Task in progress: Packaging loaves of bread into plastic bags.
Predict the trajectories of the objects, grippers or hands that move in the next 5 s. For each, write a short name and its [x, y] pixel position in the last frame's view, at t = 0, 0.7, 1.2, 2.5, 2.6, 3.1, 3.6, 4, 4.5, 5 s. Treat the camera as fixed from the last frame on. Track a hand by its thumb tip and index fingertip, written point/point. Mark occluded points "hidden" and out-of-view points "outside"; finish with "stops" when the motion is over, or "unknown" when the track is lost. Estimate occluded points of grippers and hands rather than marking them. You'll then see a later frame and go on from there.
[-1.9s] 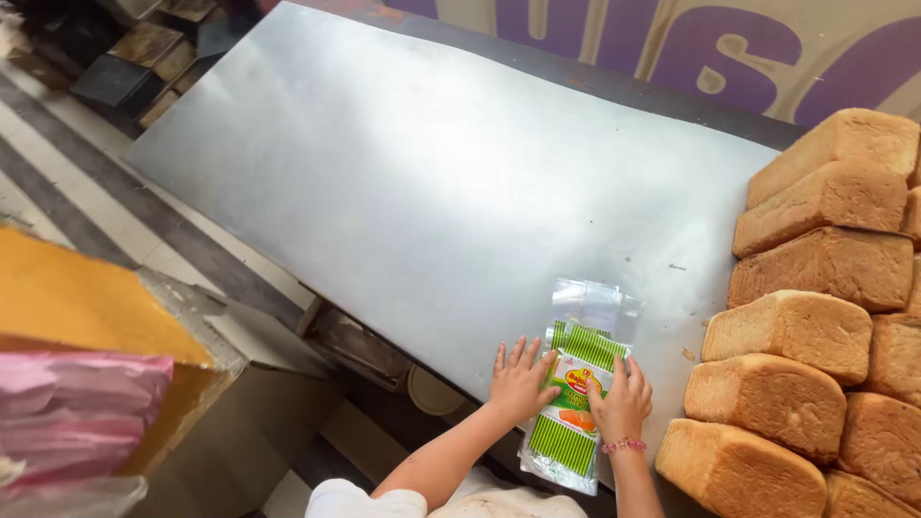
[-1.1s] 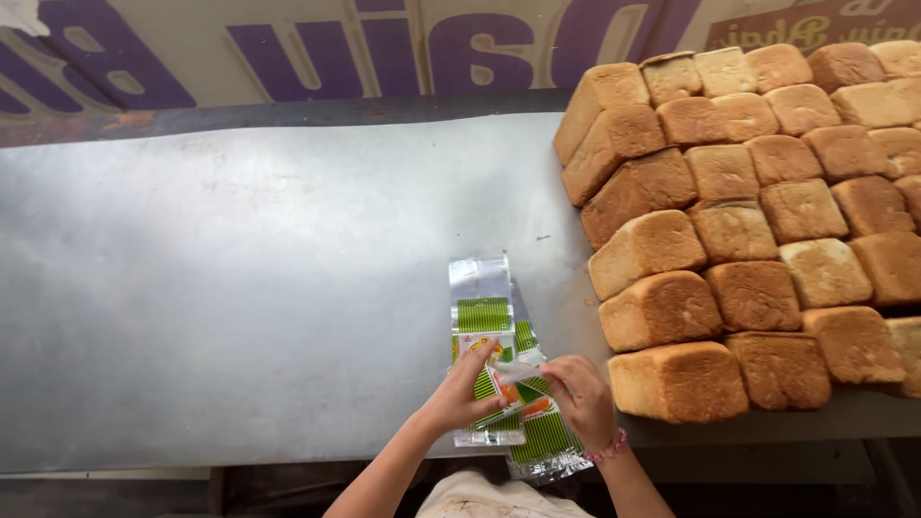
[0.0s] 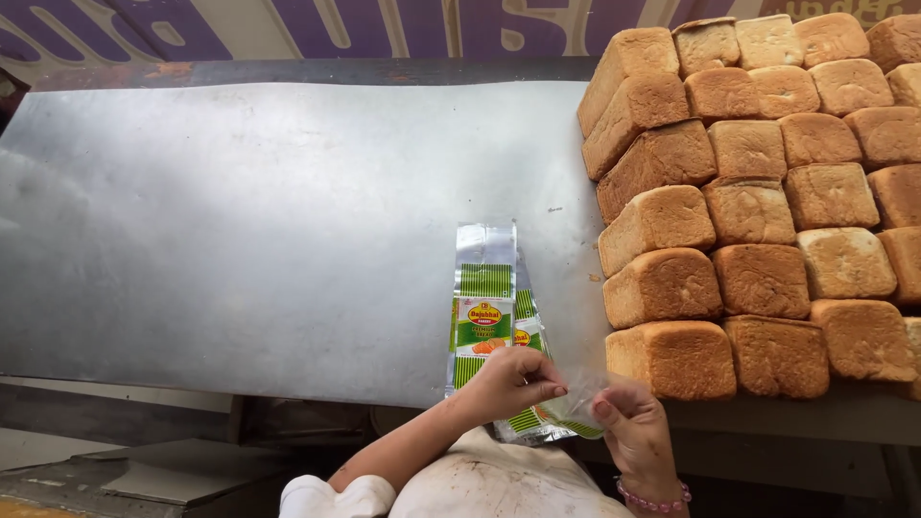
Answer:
green-striped plastic bread bag: [576, 407] [616, 459] [647, 494] [579, 462] [582, 466] [608, 457] [603, 415] [611, 392] [602, 373] [621, 365]
left hand: [562, 394]/[559, 388] [580, 383]/[577, 404] [601, 429]/[611, 439] [548, 409]/[535, 411] [546, 413]/[531, 418] [555, 374]/[557, 394] [579, 340]/[584, 354] [600, 308]/[602, 313] [605, 303]/[604, 309] [570, 327]/[570, 324]
right hand: [606, 412]/[601, 392] [702, 469]/[677, 478] [711, 487]/[698, 492] [613, 455]/[611, 448] [623, 472]/[624, 478] [729, 453]/[705, 459] [688, 383]/[679, 381] [685, 354]/[672, 354] [658, 358]/[656, 353] [649, 389]/[649, 371]

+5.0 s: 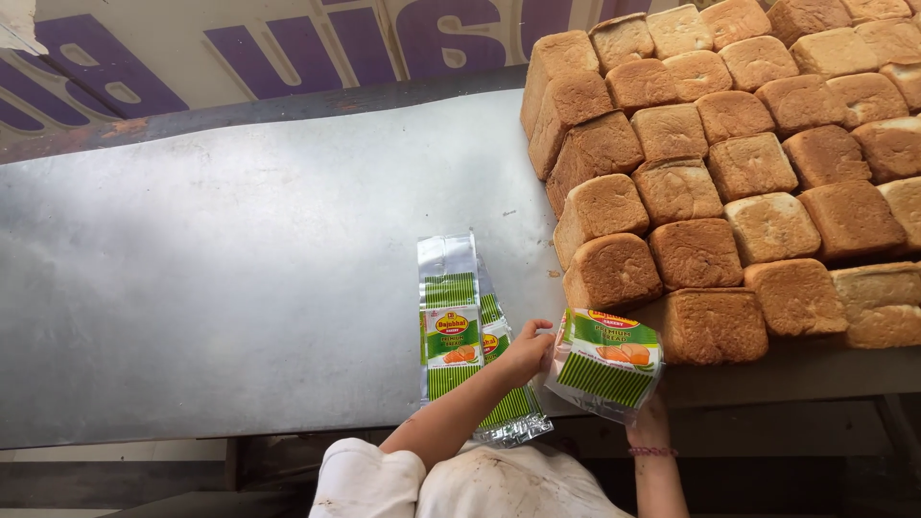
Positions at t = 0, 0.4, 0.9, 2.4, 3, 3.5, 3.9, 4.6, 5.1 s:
green-striped plastic bread bag: [604, 363] [598, 361] [609, 389] [595, 395] [368, 346] [266, 320] [273, 328] stops
loaf of bread: [604, 353] [603, 356] [600, 389] [558, 397] [315, 358] [250, 332] [279, 332] stops
stack of green-striped plastic bags: [460, 331] [460, 331] [460, 331] [460, 331] [460, 331] [460, 331] [460, 331] [459, 339] [440, 327]
left hand: [550, 332]/[551, 328] [545, 359]/[550, 358] [543, 431]/[543, 391] [524, 382]/[506, 378] [262, 338]/[244, 355] [186, 325]/[179, 338] [159, 323]/[166, 297] [409, 399]/[411, 381] [464, 415]/[470, 372]
right hand: [634, 383]/[633, 365] [622, 394]/[623, 383] [605, 419]/[612, 392] [648, 387]/[640, 409] [392, 306]/[398, 326] [309, 299]/[315, 312] [378, 348]/[390, 342] [462, 368]/[463, 361] [524, 416]/[537, 409]

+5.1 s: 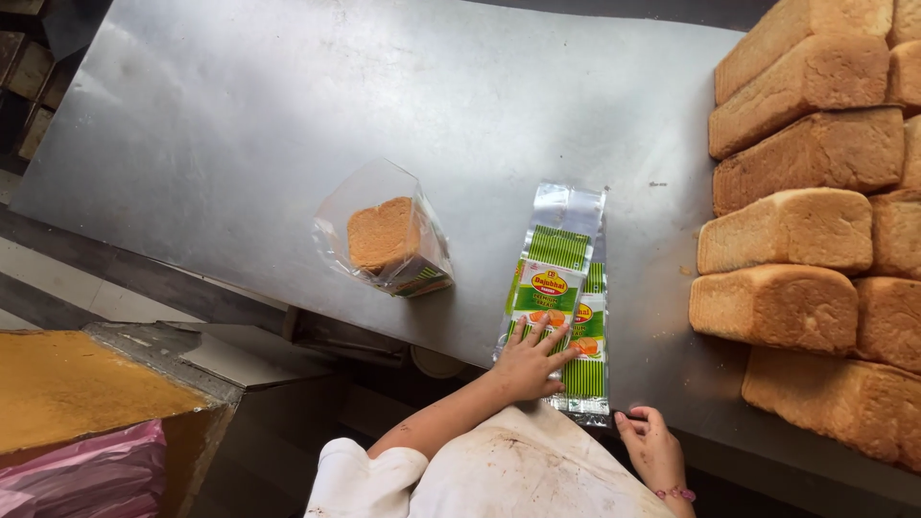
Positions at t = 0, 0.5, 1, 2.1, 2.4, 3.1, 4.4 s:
green-striped plastic bread bag: hidden [613, 368] [678, 392] [669, 481] [656, 478] outside [662, 474]
loaf of bread: [835, 403] [835, 403] [835, 403] [835, 403] [835, 403] [835, 403] [710, 402]
left hand: [560, 391]/[580, 352] [567, 383]/[588, 352] [621, 391]/[627, 393] [681, 484]/[645, 453] [688, 422]/[681, 446] [762, 437]/[748, 462] [648, 428]/[650, 379]
right hand: [618, 411]/[632, 407] [619, 414]/[639, 396] [732, 466]/[738, 456] [704, 481]/[701, 469] [714, 493]/[703, 480] outside [696, 440]/[706, 426]

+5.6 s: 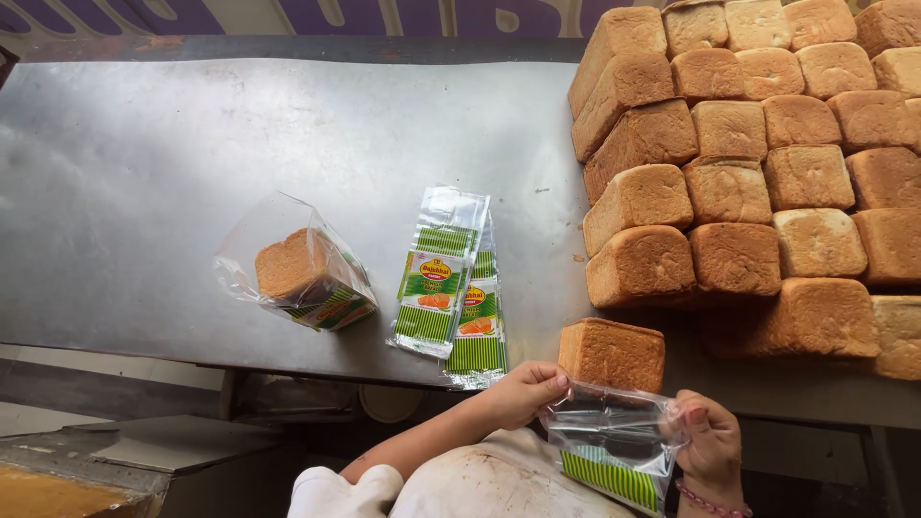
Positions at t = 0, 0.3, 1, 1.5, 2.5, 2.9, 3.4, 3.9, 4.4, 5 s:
green-striped plastic bread bag: [610, 443] [612, 398] [603, 371] [619, 364] [603, 353] [581, 370] [509, 352] [321, 304] [314, 299] [293, 248]
loaf of bread: [612, 357] [612, 357] [612, 357] [619, 361] [597, 365] [573, 382] [486, 368] [301, 307] [304, 297] [291, 242]
left hand: [566, 377]/[570, 395] [580, 324]/[573, 331] [561, 312]/[554, 319] [554, 350]/[558, 346] [537, 411]/[534, 400] [536, 419]/[533, 414] [495, 335]/[471, 342] [303, 295]/[294, 298] [394, 341]/[317, 338] [354, 289]/[279, 280]
right hand: [702, 411]/[679, 421] [675, 363]/[662, 364] [640, 340]/[625, 339] [617, 384]/[625, 369] [612, 441]/[613, 419] unknown

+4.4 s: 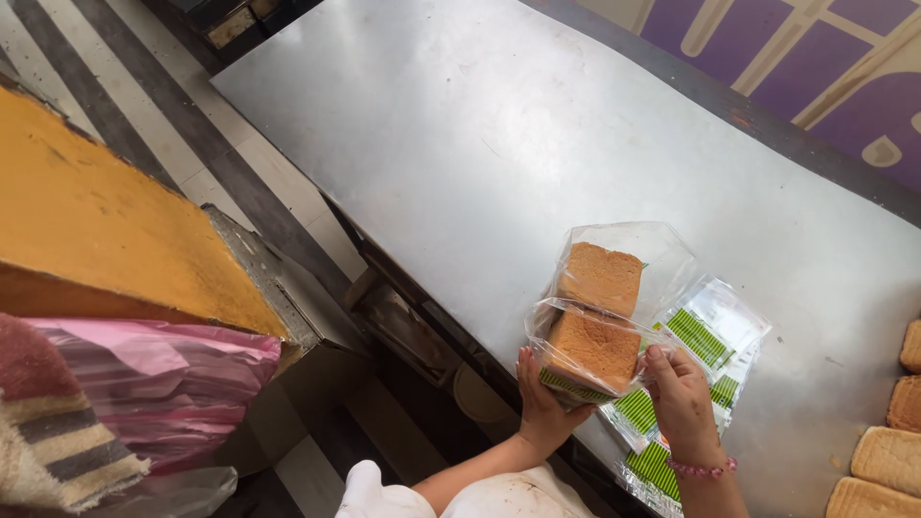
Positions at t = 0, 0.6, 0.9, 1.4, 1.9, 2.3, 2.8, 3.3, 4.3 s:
green-striped plastic bread bag: [590, 353] [584, 276] stops
green-striped plastic bread bag: hidden [677, 380] [686, 372] [688, 501] outside outside outside outside outside
loaf of bread: [591, 351] [588, 271] stops
left hand: [594, 411]/[532, 360] [580, 328]/[528, 278] [581, 366]/[532, 318] [613, 422]/[624, 416] outside outside outside outside outside
right hand: [662, 349]/[646, 357] [626, 432]/[647, 411] [624, 445]/[634, 429] outside outside outside outside outside outside

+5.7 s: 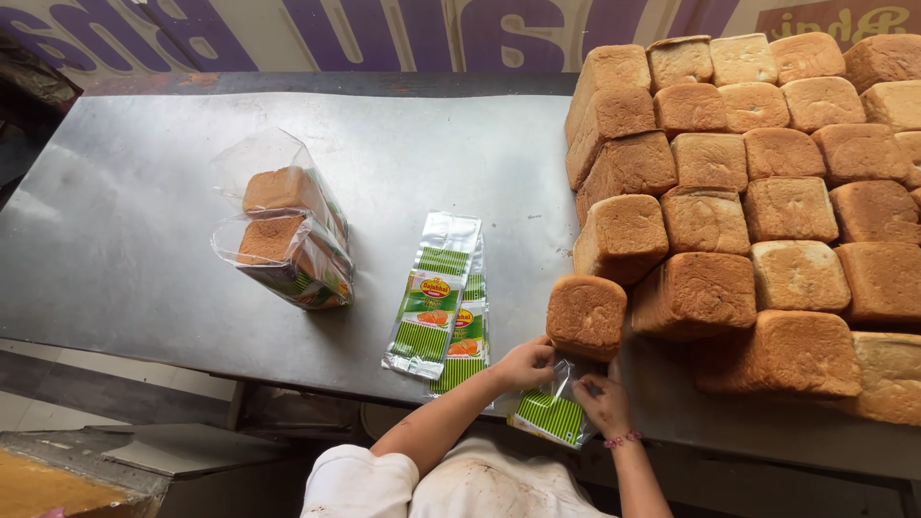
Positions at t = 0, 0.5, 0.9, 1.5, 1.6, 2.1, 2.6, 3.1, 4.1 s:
green-striped plastic bread bag: [555, 409] [589, 467] [594, 464] [591, 402] [590, 379] [586, 346] [598, 338] [597, 334] [594, 409]
loaf of bread: [586, 317] [586, 317] [586, 317] [586, 317] [586, 317] [586, 317] [586, 317] [586, 317] [513, 443]
left hand: [552, 375]/[542, 369] [533, 403]/[510, 404] [532, 391]/[519, 405] [567, 330]/[563, 336] [568, 316]/[562, 319] [572, 272]/[571, 278] [559, 300]/[561, 310] [553, 338]/[560, 333] [537, 427]/[539, 409]
right hand: [576, 386]/[583, 382] [655, 435]/[659, 449] [770, 440]/[718, 456] [651, 340]/[638, 348] [648, 326]/[637, 333] [641, 295]/[630, 302] [632, 333]/[628, 329] [623, 355]/[620, 344] unknown

